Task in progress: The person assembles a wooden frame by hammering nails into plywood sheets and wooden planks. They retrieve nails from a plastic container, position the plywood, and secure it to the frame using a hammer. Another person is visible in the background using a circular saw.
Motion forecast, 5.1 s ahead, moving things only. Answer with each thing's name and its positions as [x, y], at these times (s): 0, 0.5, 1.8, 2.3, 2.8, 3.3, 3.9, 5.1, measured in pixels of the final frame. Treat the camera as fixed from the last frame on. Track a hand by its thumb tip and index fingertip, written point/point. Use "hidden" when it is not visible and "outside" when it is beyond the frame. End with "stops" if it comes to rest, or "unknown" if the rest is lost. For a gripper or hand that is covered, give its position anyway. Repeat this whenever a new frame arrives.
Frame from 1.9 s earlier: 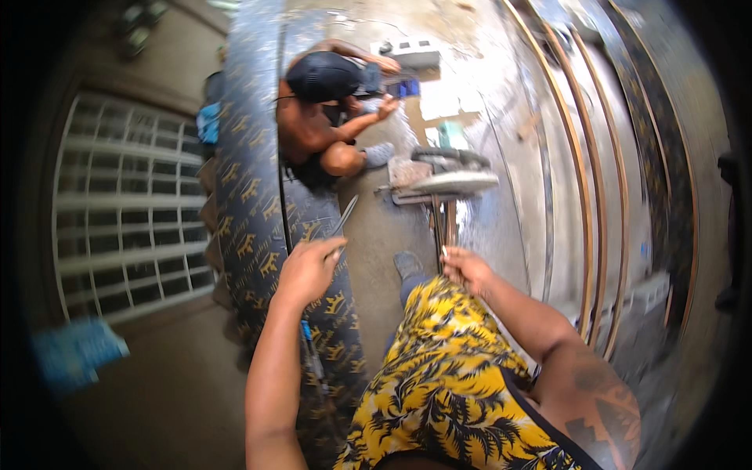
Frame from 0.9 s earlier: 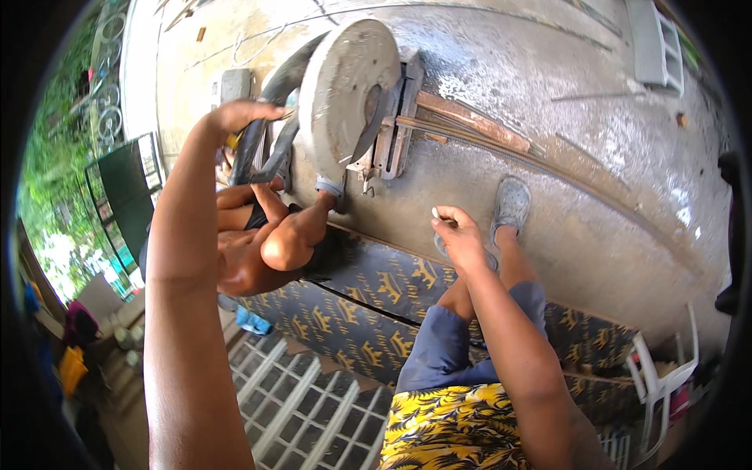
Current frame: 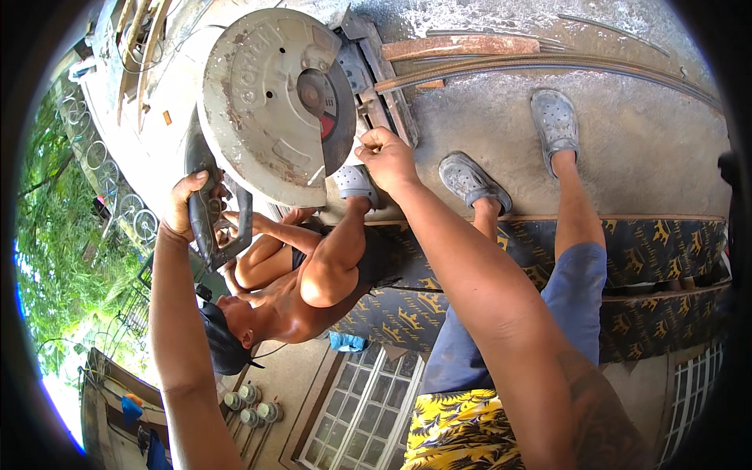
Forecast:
small white chalk stick: [358, 140] [370, 144] [423, 167] [569, 229] hidden hidden hidden hidden
black power cord with plug: hidden hidden hidden [219, 29] [219, 29] [219, 29] [219, 29] [179, 26]
left hand: [200, 170]/[217, 179] [200, 169]/[214, 182] [229, 177]/[239, 173] [247, 159]/[260, 158] [252, 167]/[262, 160] [274, 173]/[289, 179] [155, 106]/[171, 114] [150, 26]/[150, 28]
right hand: [357, 150]/[363, 144] [365, 153]/[371, 146] [421, 178]/[427, 169] [569, 238]/[574, 233] [702, 236]/[700, 235] unknown

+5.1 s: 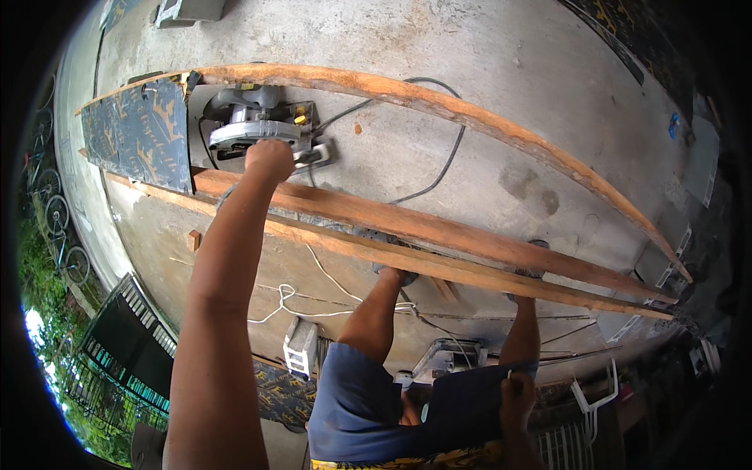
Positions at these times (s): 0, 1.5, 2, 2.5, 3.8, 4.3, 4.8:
small white chalk stick: hidden [572, 389] outside outside [543, 425] [499, 420] [469, 409]
yellow and black tape measure: hidden hidden outside [549, 461] hidden [432, 450] [431, 453]
thin gray pointed stick: hidden [286, 119] [456, 459] [538, 451] hidden hidden hidden
black power cord with plug: [313, 179] [369, 180] [369, 180] hidden hidden hidden hidden
left hand: [291, 164]/[280, 157] [303, 157]/[280, 152] outside/[443, 467] [544, 460]/[547, 452] [456, 435]/[444, 428] [446, 439]/[438, 435] [443, 444]/[430, 433]
right hand: [507, 381]/[512, 380] [575, 400]/[575, 387] outside outside [543, 427]/[543, 425] [498, 423]/[499, 420] [468, 412]/[469, 409]

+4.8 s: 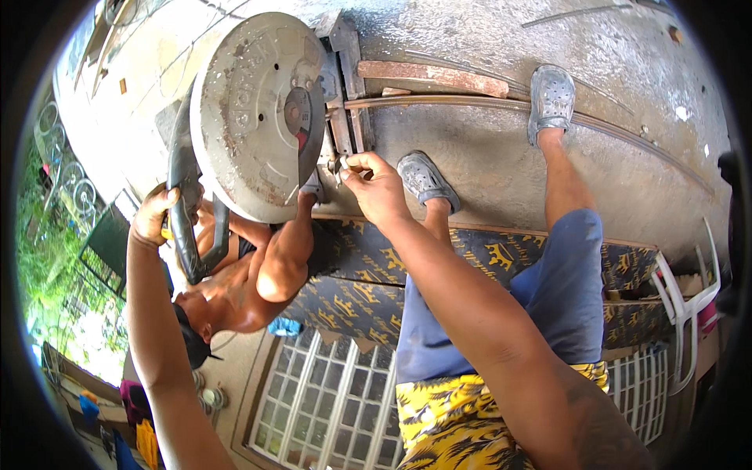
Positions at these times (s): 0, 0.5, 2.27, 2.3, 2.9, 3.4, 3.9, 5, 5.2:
small white chalk stick: [344, 162] [325, 165] [309, 164] [309, 164] [311, 157] stops
yellow and black tape measure: [168, 228] hidden hidden hidden hidden hidden hidden [182, 202] [181, 203]
left hand: [172, 188]/[195, 184] [160, 171]/[175, 169] [152, 168]/[172, 172] [152, 168]/[172, 172] [157, 164]/[180, 162] stops
right hand: [341, 171]/[346, 162] [325, 172]/[329, 163] [314, 169]/[315, 162] [314, 168]/[315, 161] stops

